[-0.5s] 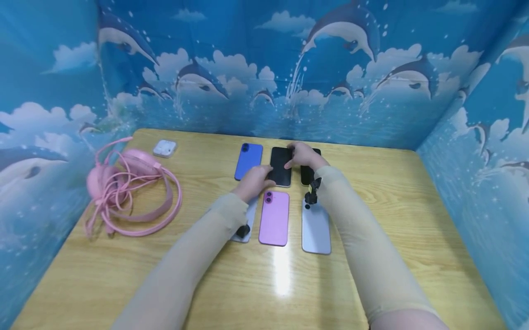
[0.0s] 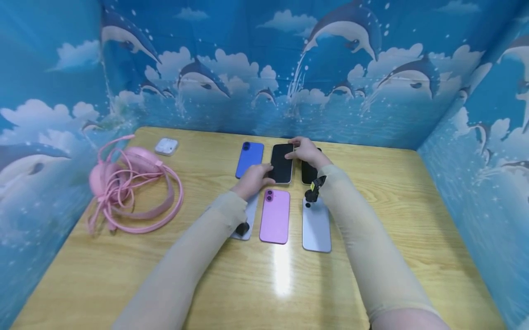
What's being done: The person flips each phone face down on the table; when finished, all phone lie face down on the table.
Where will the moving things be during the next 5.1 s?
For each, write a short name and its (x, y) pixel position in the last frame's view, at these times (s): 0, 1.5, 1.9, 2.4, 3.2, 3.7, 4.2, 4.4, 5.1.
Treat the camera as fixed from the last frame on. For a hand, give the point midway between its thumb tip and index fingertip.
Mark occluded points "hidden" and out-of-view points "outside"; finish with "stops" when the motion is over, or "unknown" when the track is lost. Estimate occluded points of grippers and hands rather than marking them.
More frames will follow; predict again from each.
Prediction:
left hand: (274, 174) (290, 174) (288, 173) (279, 171) (272, 179) (273, 178) (273, 178) (272, 181) (305, 180)
right hand: (286, 148) (281, 141) (282, 142) (272, 138) (277, 160) (278, 161) (283, 157) (302, 152) (310, 158)

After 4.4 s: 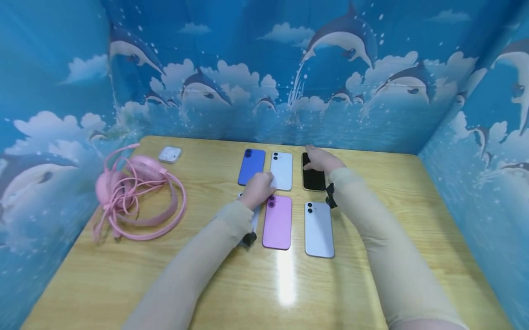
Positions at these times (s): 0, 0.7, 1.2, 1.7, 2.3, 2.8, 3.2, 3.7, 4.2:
left hand: (274, 186) (306, 185) (307, 189) (307, 185) (309, 189) (307, 180) (308, 176) (309, 177) (311, 184)
right hand: (303, 157) (310, 163) (311, 163) (313, 152) (310, 148) (308, 146) (304, 145) (299, 147) (303, 154)

